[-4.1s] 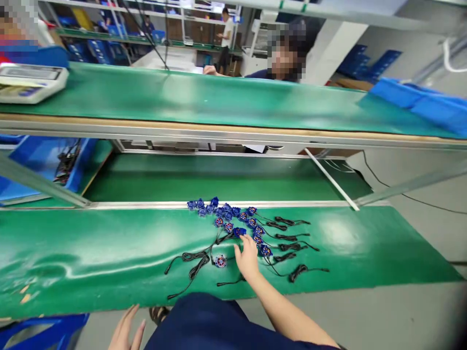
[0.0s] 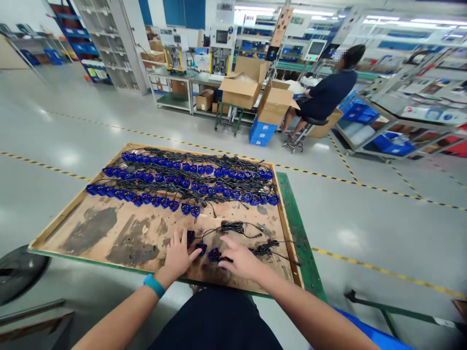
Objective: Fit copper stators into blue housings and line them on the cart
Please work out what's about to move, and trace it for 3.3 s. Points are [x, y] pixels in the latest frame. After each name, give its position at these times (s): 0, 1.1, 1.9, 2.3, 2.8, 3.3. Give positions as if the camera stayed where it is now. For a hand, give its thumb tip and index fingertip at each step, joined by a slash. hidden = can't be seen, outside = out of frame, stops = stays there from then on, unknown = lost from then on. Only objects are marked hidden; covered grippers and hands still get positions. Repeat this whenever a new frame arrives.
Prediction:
pair of blue stator housings with black cables: [196, 243] [211, 230] [213, 210] stops
pair of blue stator housings with black cables: [215, 255] [220, 256] [220, 256] [220, 256] [224, 259] [231, 235]
left hand: [199, 246]/[186, 228] [206, 227]/[205, 217] [207, 212]/[203, 204] [216, 220]/[211, 207] [216, 275]/[230, 249] [228, 241]/[231, 229]
right hand: [221, 263]/[223, 259] [235, 205]/[234, 204] [217, 214]/[218, 206] [243, 214]/[242, 208] [274, 256]/[267, 251] [262, 211]/[256, 210]

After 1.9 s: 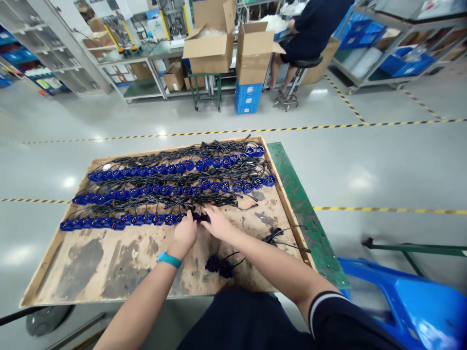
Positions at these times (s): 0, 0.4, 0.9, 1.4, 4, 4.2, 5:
pair of blue stator housings with black cables: [219, 265] [219, 265] [223, 268] [226, 239] hidden hidden hidden
left hand: [194, 220]/[189, 210] [206, 227]/[198, 212] [217, 291]/[226, 259] [224, 246]/[225, 231] unknown
right hand: [204, 221]/[204, 210] [235, 211]/[233, 204] [279, 251]/[270, 245] [254, 204]/[249, 203] outside outside outside

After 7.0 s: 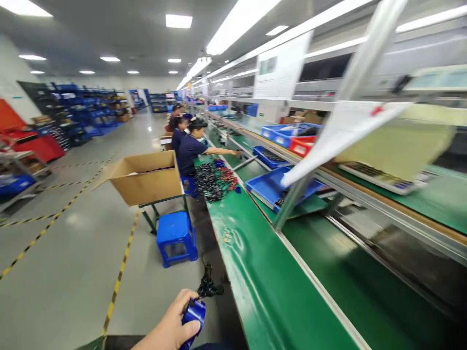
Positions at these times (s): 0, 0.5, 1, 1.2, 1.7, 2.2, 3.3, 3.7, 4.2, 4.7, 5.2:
pair of blue stator housings with black cables: hidden hidden [113, 283] outside hidden hidden hidden hidden outside outside outside
blue stator housing with black cable: hidden hidden [128, 278] outside hidden hidden hidden hidden hidden hidden hidden
blue stator housing with black cable: [195, 309] [71, 346] hidden hidden hidden hidden hidden hidden hidden hidden hidden
pair of blue stator housings with black cables: [190, 328] outside hidden hidden hidden hidden hidden hidden hidden hidden hidden
left hand: [198, 325]/[202, 305] outside/[69, 334] unknown

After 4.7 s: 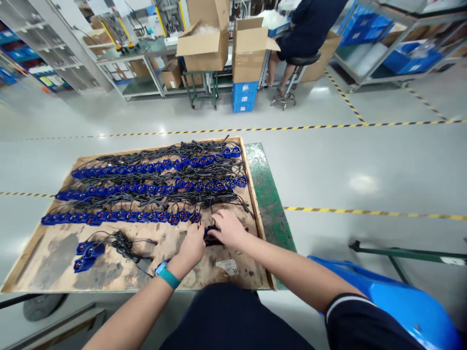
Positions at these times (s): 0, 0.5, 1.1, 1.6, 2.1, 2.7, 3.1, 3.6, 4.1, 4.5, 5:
pair of blue stator housings with black cables: [209, 232] [220, 216] stops
blue stator housing with black cable: [161, 268] [161, 268] [161, 268] [161, 268] [159, 278] [146, 277] [151, 277] [170, 272] [187, 268] [180, 268] [184, 270]
blue stator housing with black cable: [96, 250] [96, 250] [96, 250] [99, 253] [107, 254] [97, 266] [99, 266] [130, 272] [187, 265] [182, 263] [184, 266]
left hand: [199, 239]/[205, 227] [212, 223]/[213, 216] [167, 247]/[169, 234] [88, 278]/[89, 265] [95, 277]/[93, 266] [78, 278]/[74, 268] [85, 277]/[90, 261] [114, 286]/[117, 270] [179, 279]/[185, 256] [161, 267]/[170, 245] [173, 279]/[178, 270]
right hand: [210, 227]/[213, 216] [220, 218]/[218, 207] [221, 229]/[220, 224] [202, 256]/[201, 243] [154, 285]/[156, 279] [142, 284]/[144, 284] [154, 275]/[152, 274] [161, 281]/[161, 264] [188, 279]/[188, 256] [177, 281]/[182, 263] [189, 277]/[183, 259]

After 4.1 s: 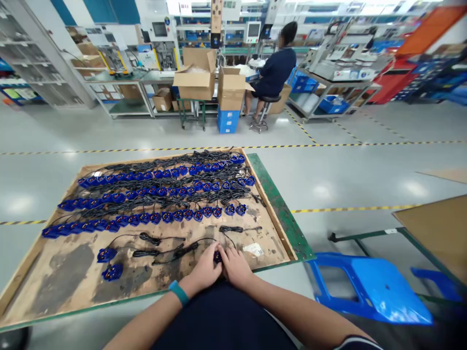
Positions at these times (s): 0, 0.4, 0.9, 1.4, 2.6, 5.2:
blue stator housing with black cable: [220, 256] [214, 257] [218, 257] [220, 269] [233, 208] hidden
blue stator housing with black cable: [217, 257] [211, 256] [214, 258] [215, 269] [221, 209] hidden
left hand: [216, 265]/[218, 243] [199, 256]/[203, 236] [211, 267]/[214, 257] [209, 264]/[208, 232] [220, 195]/[224, 191] unknown
right hand: [223, 266]/[219, 246] [214, 268]/[215, 253] [224, 264]/[215, 249] [217, 283]/[210, 257] [253, 213]/[246, 202] [111, 242]/[120, 222]

